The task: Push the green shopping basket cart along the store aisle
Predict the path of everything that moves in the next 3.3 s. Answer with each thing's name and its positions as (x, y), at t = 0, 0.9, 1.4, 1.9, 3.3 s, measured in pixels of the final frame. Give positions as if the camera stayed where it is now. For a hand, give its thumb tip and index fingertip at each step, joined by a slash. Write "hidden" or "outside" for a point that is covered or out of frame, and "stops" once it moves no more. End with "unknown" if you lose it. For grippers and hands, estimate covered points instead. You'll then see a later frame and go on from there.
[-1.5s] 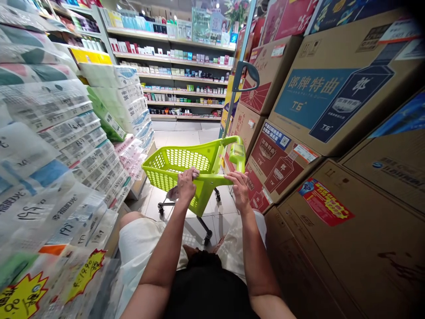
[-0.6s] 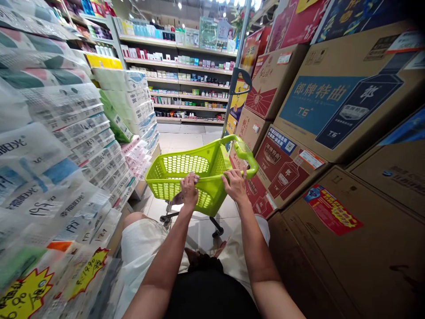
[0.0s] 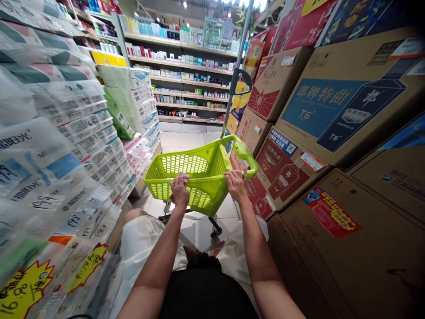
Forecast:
small grayish-purple cloth: (175, 193) (153, 197) (160, 192) (148, 190) (167, 190)
left hand: (184, 190)/(188, 177) (165, 191)/(169, 177) (161, 192)/(166, 180) (152, 194)/(148, 187) (172, 193)/(169, 186)
right hand: (227, 176)/(222, 176) (210, 179)/(211, 182) (210, 180)/(211, 181) (210, 181)/(212, 182) (217, 181)/(215, 176)

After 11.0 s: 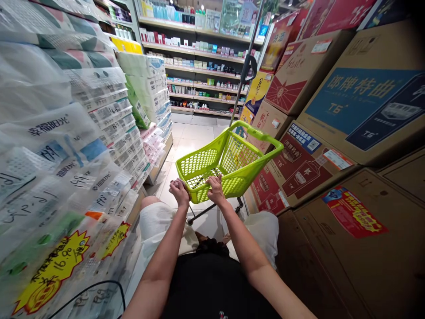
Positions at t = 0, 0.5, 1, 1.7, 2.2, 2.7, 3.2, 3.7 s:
small grayish-purple cloth: (179, 186) (184, 184) (191, 192) (180, 177) (177, 167) (181, 171) (189, 189) (192, 198)
left hand: (181, 185)/(180, 183) (189, 183)/(187, 182) (195, 188)/(196, 184) (188, 177)/(188, 175) (184, 167)/(184, 166) (186, 171)/(186, 170) (197, 191)/(197, 187) (191, 192)/(189, 191)
right hand: (210, 192)/(204, 186) (214, 193)/(209, 188) (213, 193)/(207, 189) (215, 195)/(209, 191) (217, 196)/(212, 192) (219, 195)/(213, 192) (218, 196)/(210, 190) (222, 196)/(215, 194)

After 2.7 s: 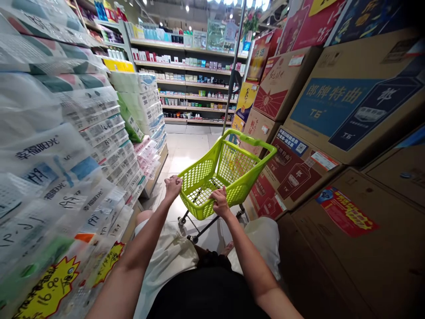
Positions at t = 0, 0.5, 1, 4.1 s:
small grayish-purple cloth: (176, 182) (185, 200) (189, 209) (183, 208)
left hand: (181, 181)/(182, 181) (193, 201)/(193, 197) (187, 203)/(185, 202) (177, 199)/(175, 199)
right hand: (216, 203)/(209, 201) (215, 205)/(206, 200) (219, 205)/(212, 202) (211, 210)/(206, 215)

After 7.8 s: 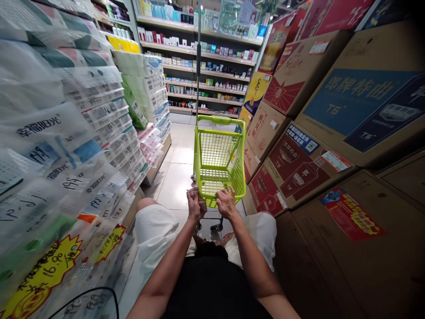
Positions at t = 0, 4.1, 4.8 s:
right hand: (218, 198)/(214, 199) (225, 205)/(223, 206) (228, 207)/(226, 207)

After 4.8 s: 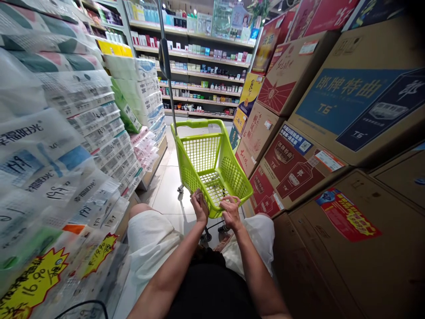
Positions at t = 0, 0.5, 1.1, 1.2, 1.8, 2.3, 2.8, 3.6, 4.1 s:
small grayish-purple cloth: (200, 198) (196, 191) (197, 184) (188, 178) (190, 178) (182, 173) (168, 162) (170, 167) (163, 159)
left hand: (198, 192)/(197, 189) (195, 190)/(195, 185) (202, 185)/(204, 180) (199, 183)/(202, 178) (192, 180)/(196, 175) (183, 173)/(186, 167) (171, 161)/(173, 155) (172, 165)/(173, 161) (169, 164)/(170, 160)
right hand: (223, 212)/(221, 212) (233, 210)/(229, 212) (229, 205)/(225, 207) (228, 205)/(223, 203) (209, 198)/(207, 187) (205, 193)/(202, 182) stops

